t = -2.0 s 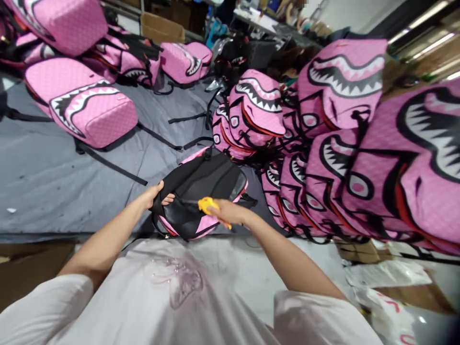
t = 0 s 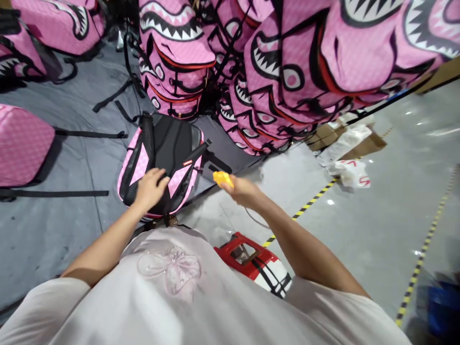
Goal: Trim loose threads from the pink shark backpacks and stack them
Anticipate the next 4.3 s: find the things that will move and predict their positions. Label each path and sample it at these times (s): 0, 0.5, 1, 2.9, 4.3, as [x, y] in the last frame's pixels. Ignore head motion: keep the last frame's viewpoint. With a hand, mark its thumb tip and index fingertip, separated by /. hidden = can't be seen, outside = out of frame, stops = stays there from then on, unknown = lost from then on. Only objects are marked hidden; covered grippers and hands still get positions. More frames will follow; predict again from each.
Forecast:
yellow-handled air blow gun: [223, 179] [182, 197] [184, 192] [187, 214] [179, 219]
pink shark backpack: [162, 165] [161, 162] [159, 159] hidden [166, 136]
right hand: [218, 186]/[224, 184] [187, 208]/[190, 197] [186, 202]/[189, 190] [185, 226]/[188, 217] [176, 225]/[181, 209]

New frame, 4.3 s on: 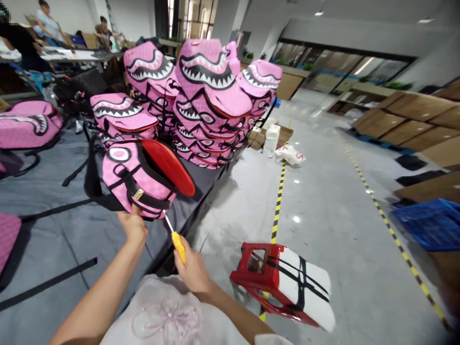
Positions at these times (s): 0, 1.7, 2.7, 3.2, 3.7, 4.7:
yellow-handled air blow gun: [178, 244] hidden hidden [164, 218] [167, 215] [184, 207]
pink shark backpack: [142, 178] [145, 195] [140, 207] [140, 203] [140, 194] [134, 205]
left hand: [138, 200]/[130, 192] [133, 178]/[132, 185] [130, 188]/[136, 191] [131, 185]/[135, 187] [132, 181]/[131, 187] [147, 194]/[149, 199]

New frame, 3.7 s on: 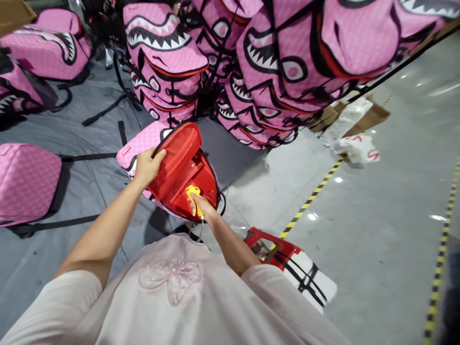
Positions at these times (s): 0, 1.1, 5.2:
yellow-handled air blow gun: [193, 195] [219, 198] hidden
pink shark backpack: [171, 171] [159, 184] [155, 22]
pink shark backpack: [27, 184] [27, 184] [107, 159]
left hand: [164, 153]/[162, 160] [181, 174]/[180, 178] [40, 160]/[46, 162]
right hand: [188, 196]/[187, 203] [213, 202]/[221, 206] unknown

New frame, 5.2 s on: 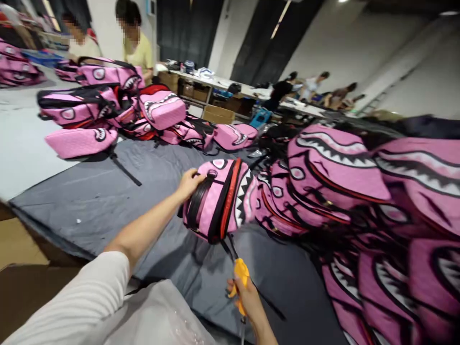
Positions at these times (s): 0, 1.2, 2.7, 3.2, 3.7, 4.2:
yellow-handled air blow gun: hidden [209, 201] [245, 270] [265, 248] [237, 278] [203, 275]
pink shark backpack: [219, 199] [184, 226] [188, 219] [190, 222] stops
left hand: [207, 177]/[205, 178] [147, 230]/[154, 230] [196, 260]/[188, 229] [182, 239]/[187, 246] [200, 259]/[197, 243] [155, 229]/[160, 228]

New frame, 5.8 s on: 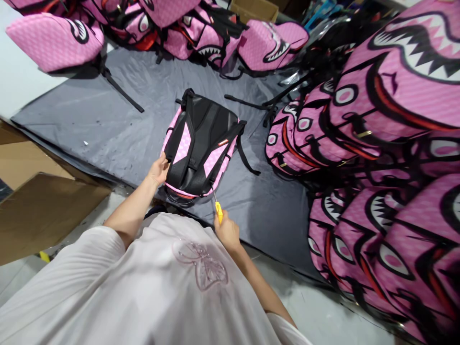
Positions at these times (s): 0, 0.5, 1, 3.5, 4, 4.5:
yellow-handled air blow gun: [218, 211] [208, 220] [195, 213] hidden hidden [234, 187]
pink shark backpack: [201, 149] [202, 146] [198, 143] [215, 142] [203, 147] [206, 144]
left hand: [165, 150]/[175, 156] [179, 156]/[177, 161] [188, 191]/[196, 172] [220, 133]/[210, 140] [191, 127]/[187, 133] [205, 132]/[198, 138]
right hand: [218, 218]/[221, 215] [207, 226]/[208, 223] [199, 220]/[199, 218] unknown

